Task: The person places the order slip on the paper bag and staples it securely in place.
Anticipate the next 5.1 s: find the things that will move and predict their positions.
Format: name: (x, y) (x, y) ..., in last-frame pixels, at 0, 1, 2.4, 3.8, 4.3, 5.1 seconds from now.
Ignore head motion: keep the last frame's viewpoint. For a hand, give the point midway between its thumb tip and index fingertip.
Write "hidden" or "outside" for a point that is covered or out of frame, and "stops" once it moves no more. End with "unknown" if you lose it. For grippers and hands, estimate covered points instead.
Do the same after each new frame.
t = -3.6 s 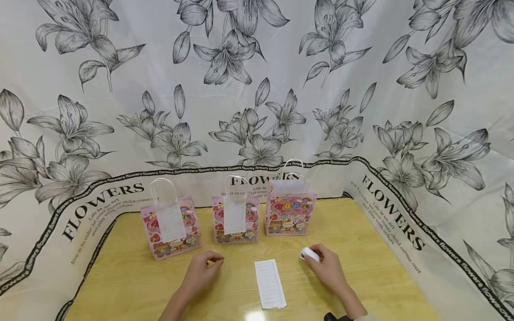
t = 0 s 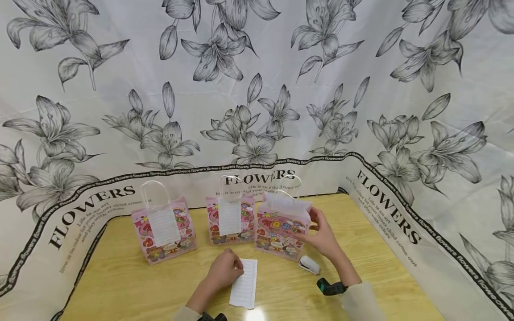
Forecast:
white paper order slip: (244, 283) (243, 271) (271, 231) (279, 234) stops
left hand: (251, 269) (250, 250) (277, 215) (278, 214) (282, 215) (283, 214)
right hand: (308, 219) (307, 216) (301, 208) (297, 218) stops

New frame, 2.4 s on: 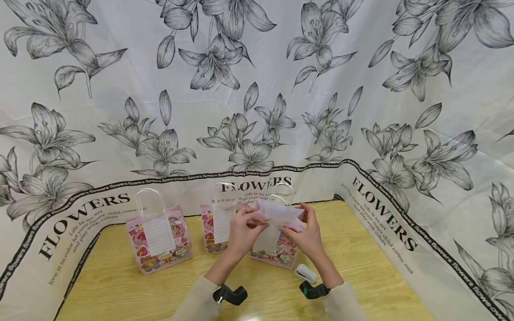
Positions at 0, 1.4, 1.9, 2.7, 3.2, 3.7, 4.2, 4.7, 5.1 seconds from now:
small white stapler: (306, 274) (306, 274) (306, 274) (306, 274) (306, 274) (306, 274) (308, 272) (309, 271) (315, 260)
right hand: (298, 214) (294, 225) (292, 225) (293, 222) (295, 222) (314, 248) (315, 272) (313, 269) (319, 259)

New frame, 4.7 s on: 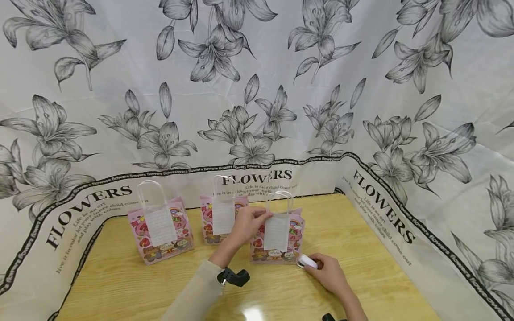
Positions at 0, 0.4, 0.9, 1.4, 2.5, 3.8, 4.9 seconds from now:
small white stapler: (308, 262) (314, 253) (312, 253) (318, 239) (279, 215) stops
right hand: (312, 261) (318, 251) (316, 247) (317, 237) (283, 215) stops

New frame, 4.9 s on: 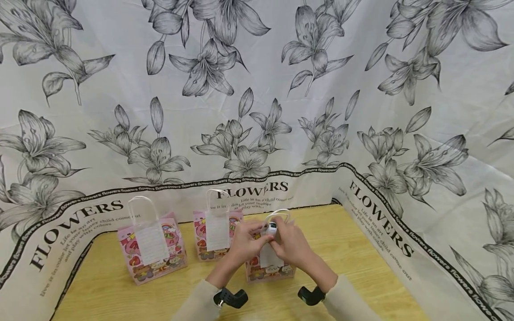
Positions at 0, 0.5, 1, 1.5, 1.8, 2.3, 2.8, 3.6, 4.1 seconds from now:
small white stapler: (271, 229) (271, 228) (269, 232) (267, 230) (267, 230) (277, 231) (309, 249) (293, 274) (292, 277)
white paper order slip: (270, 251) (272, 252) (270, 253) (269, 255) (268, 252) (272, 248) (278, 244) (275, 230) (275, 227)
pink cartoon paper bag: (270, 253) (271, 254) (268, 253) (268, 254) (268, 253) (271, 250) (278, 248) (276, 234) (276, 231)
left hand: (281, 229) (281, 229) (279, 230) (278, 230) (275, 228) (275, 229) (283, 226) (282, 213) (283, 208)
right hand: (277, 229) (276, 228) (273, 230) (271, 231) (269, 227) (279, 229) (306, 245) (295, 272) (293, 276)

